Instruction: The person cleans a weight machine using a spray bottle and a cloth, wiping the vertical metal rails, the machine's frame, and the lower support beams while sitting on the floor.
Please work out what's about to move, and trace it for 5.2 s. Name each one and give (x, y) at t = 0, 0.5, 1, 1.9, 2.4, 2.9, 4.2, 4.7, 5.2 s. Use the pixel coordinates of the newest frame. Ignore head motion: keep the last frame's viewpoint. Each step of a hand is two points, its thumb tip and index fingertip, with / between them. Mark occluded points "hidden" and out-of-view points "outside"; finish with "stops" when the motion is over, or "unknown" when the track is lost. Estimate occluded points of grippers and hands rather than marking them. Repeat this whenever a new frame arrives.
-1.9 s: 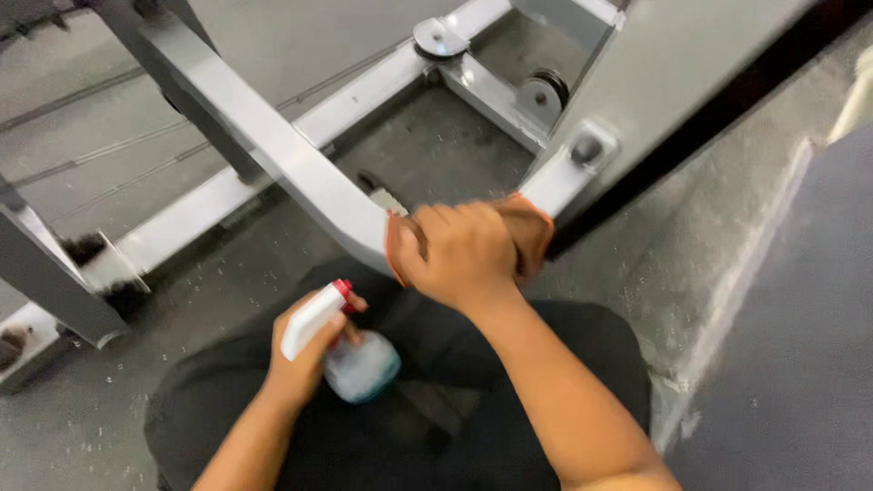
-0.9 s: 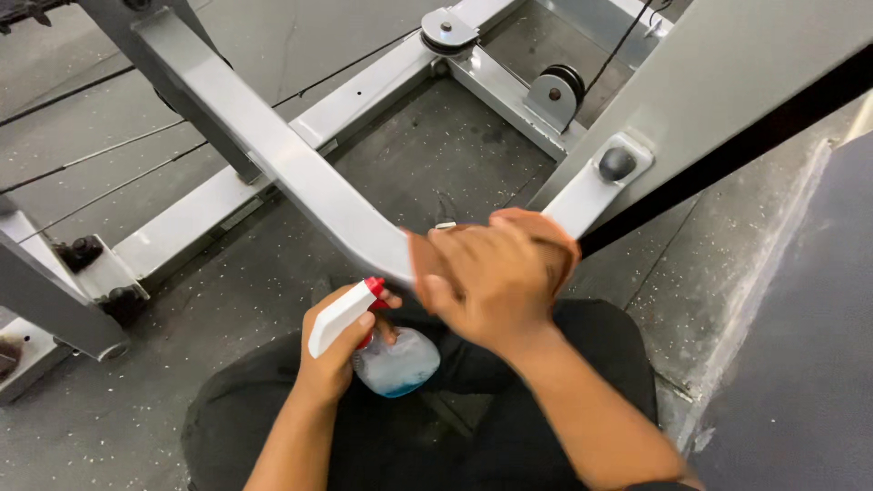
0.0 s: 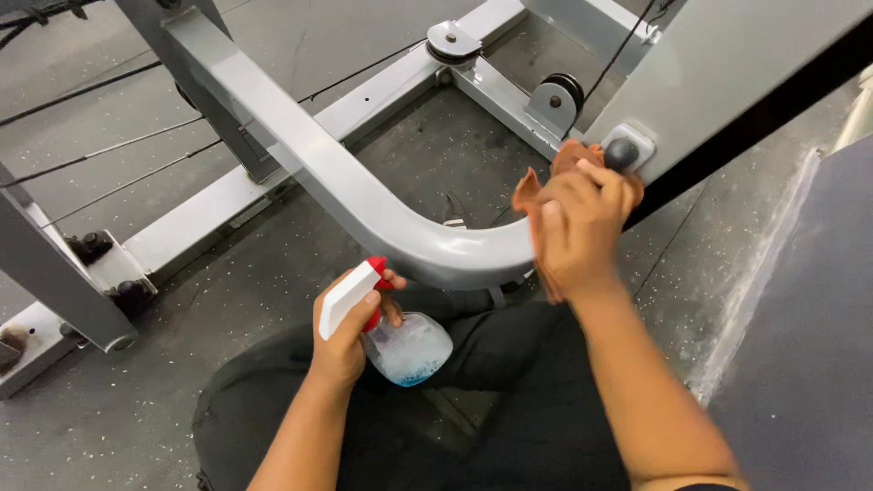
clear spray bottle with white and red trigger head: (390, 327) (378, 326) (375, 327) (372, 326) (428, 345) (362, 324) (344, 315) (395, 324) (483, 340)
orange cleaning cloth: (566, 198) (536, 236) (488, 248) (536, 236) (555, 227) (462, 278) (481, 242) (573, 199) (469, 238)
left hand: (375, 294)/(390, 276) (364, 294)/(379, 277) (362, 294)/(375, 276) (352, 303)/(368, 280) (449, 325)/(448, 310) (347, 306)/(349, 287) (321, 295)/(321, 272) (392, 307)/(399, 284) (502, 343)/(434, 298)
right hand: (541, 207)/(533, 209) (478, 258)/(492, 215) (401, 251)/(422, 210) (462, 259)/(466, 212) (512, 282)/(578, 237) (409, 280)/(428, 246) (383, 249)/(404, 215) (547, 210)/(521, 203) (510, 404)/(493, 291)

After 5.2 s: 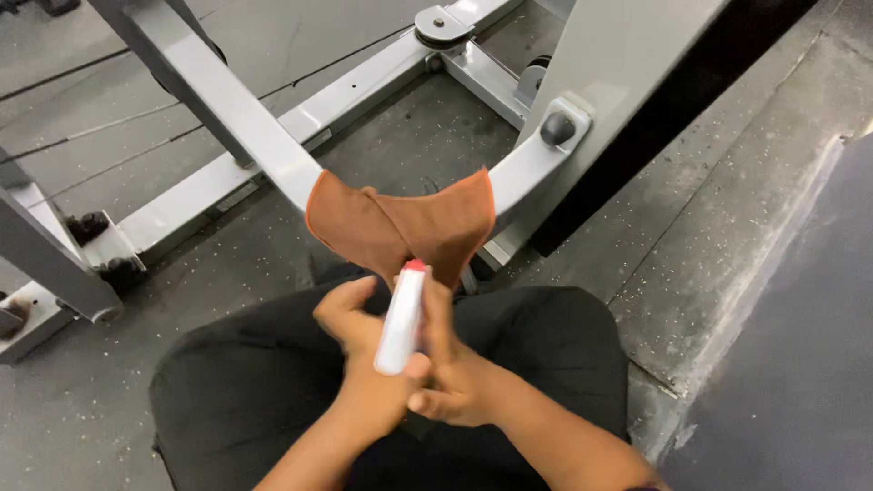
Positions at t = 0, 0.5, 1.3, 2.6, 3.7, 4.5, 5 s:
clear spray bottle with white and red trigger head: (404, 327) (540, 293) (511, 384) (489, 374) (474, 354) (413, 213) (345, 105)
orange cleaning cloth: (402, 226) (430, 222) (480, 212) (408, 236) (261, 143) (294, 169) (320, 183)
left hand: (430, 332)/(369, 286) (497, 237)/(495, 201) (537, 179)/(541, 156) (451, 225)/(444, 196) (297, 155)/(276, 129) (301, 196)/(321, 161) (351, 232)/(347, 189)
right hand: (407, 390)/(413, 278) (537, 292)/(562, 248) (505, 411)/(469, 404) (507, 355)/(472, 355) (487, 335)/(460, 330) (361, 132)/(341, 123) (288, 104)/(281, 104)

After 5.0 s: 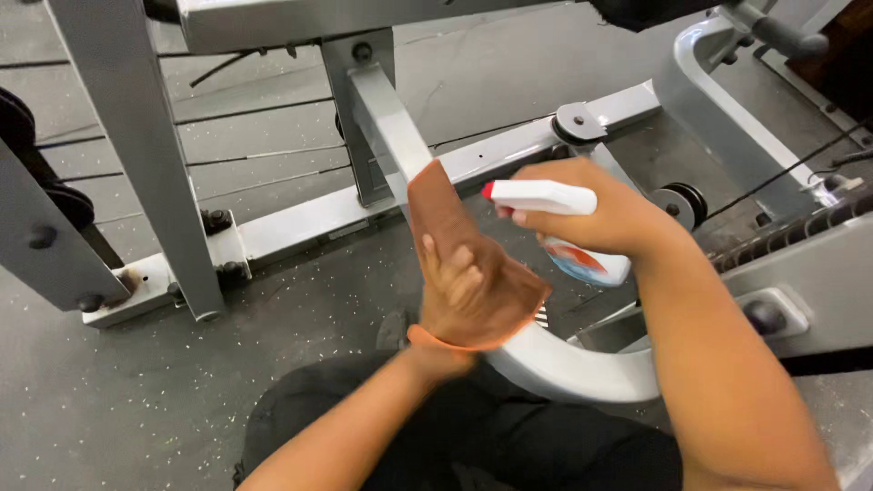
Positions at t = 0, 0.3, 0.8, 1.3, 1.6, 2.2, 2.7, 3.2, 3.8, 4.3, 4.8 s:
clear spray bottle with white and red trigger head: (573, 239) (567, 248) (590, 259) (544, 330) (521, 367) (490, 415) (521, 475) outside outside (529, 488) (525, 480)
orange cleaning cloth: (471, 266) (500, 308) (513, 326) (450, 210) (468, 267) (512, 300) (495, 273) (465, 250) (479, 264) (454, 289) (454, 307)
left hand: (487, 323)/(496, 281) (489, 365)/(499, 354) (495, 342)/(508, 297) (452, 219)/(468, 207) (448, 225)/(476, 214) (493, 289)/(522, 271) (520, 329)/(542, 301) (439, 251)/(456, 221) (491, 301)/(516, 269) (492, 380)/(495, 326) (467, 287)/(425, 238)
right hand: (513, 220)/(503, 214) (491, 211)/(487, 217) (535, 212)/(510, 183) unknown

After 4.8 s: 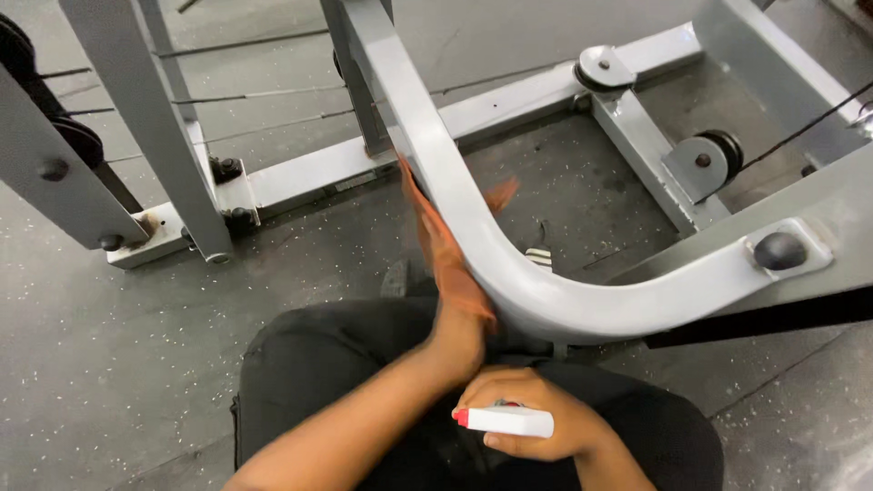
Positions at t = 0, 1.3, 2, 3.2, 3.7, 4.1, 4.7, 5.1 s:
clear spray bottle with white and red trigger head: (507, 417) (558, 456) outside outside outside outside outside outside
orange cleaning cloth: (450, 252) (449, 271) (469, 309) (643, 310) (524, 250) (533, 276) (543, 293) (474, 199)
left hand: (463, 230)/(424, 181) (460, 262)/(433, 240) (519, 341)/(509, 326) (665, 280)/(621, 290) (553, 262)/(542, 269) (555, 266)/(563, 243) (565, 332)/(601, 294) (467, 206)/(497, 185)
right hand: (486, 455)/(462, 431) outside/(516, 462) outside outside outside outside outside outside

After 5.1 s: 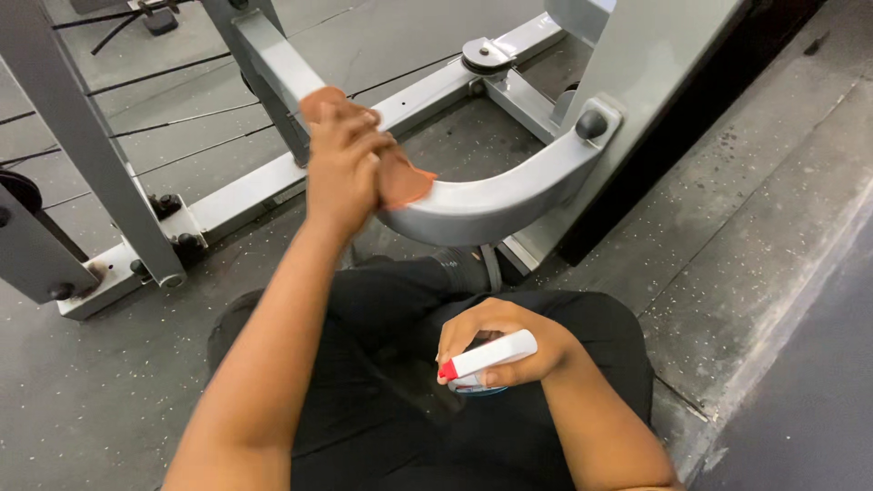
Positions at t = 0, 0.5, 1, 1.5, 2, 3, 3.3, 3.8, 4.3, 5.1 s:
clear spray bottle with white and red trigger head: (484, 363) (456, 290) (311, 252) (313, 247) (343, 261) (310, 256) (311, 255) (303, 260) (302, 259) (346, 274)
orange cleaning cloth: (371, 153) (412, 193) (424, 199) (411, 201) (407, 188) (386, 170) (432, 208) (381, 159) (353, 129) (414, 183)
left hand: (367, 160)/(388, 139) (429, 321)/(448, 240) (339, 240)/(335, 199) (317, 225)/(312, 195) (327, 254)/(346, 205) (283, 244)/(301, 206) (303, 249)/(325, 210) (277, 250)/(298, 208) (271, 252)/(295, 205) (330, 267)/(357, 225)
right hand: (481, 384)/(450, 365) (439, 292)/(460, 253) (382, 208)/(420, 164) (381, 217)/(400, 156) (346, 185)/(385, 154) (355, 178)/(336, 119) (413, 244)/(397, 172) (346, 180)/(320, 144) (331, 171)/(316, 151) (365, 197)/(382, 139)

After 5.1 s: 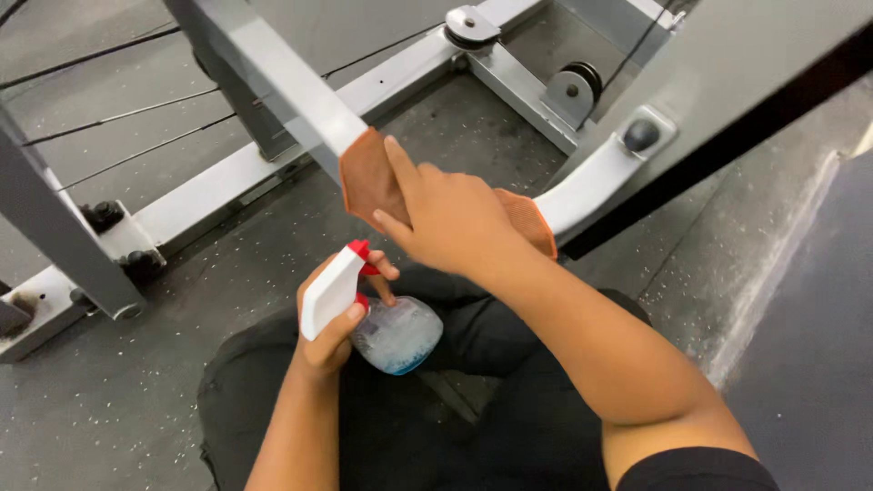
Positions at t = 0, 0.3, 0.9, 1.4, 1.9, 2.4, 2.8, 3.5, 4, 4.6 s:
clear spray bottle with white and red trigger head: (379, 318) (405, 321) (551, 312) (619, 280) (632, 238) (536, 279) (531, 284) (638, 236) (595, 238) (587, 243)
orange cleaning cloth: (436, 198) (541, 223) (573, 240) (597, 299) (645, 273) (731, 83) (762, 89) (729, 101) (723, 55) (685, 83)
left hand: (363, 315)/(382, 255) (396, 319)/(414, 266) (576, 286)/(581, 253) (648, 227)/(647, 213) (645, 177)/(648, 190) (536, 245)/(547, 213) (538, 243)/(542, 207) (686, 191)/(696, 170) (616, 166)/(626, 179) (602, 167)/(616, 170)
right hand: (384, 219)/(397, 146) (518, 247)/(513, 186) (608, 287)/(598, 262) (608, 290)/(597, 264) (695, 279)/(661, 245) (649, 117)/(644, 69) (666, 92)/(699, 64) (685, 76)/(640, 99) (673, 82)/(646, 28) (626, 106)/(634, 74)

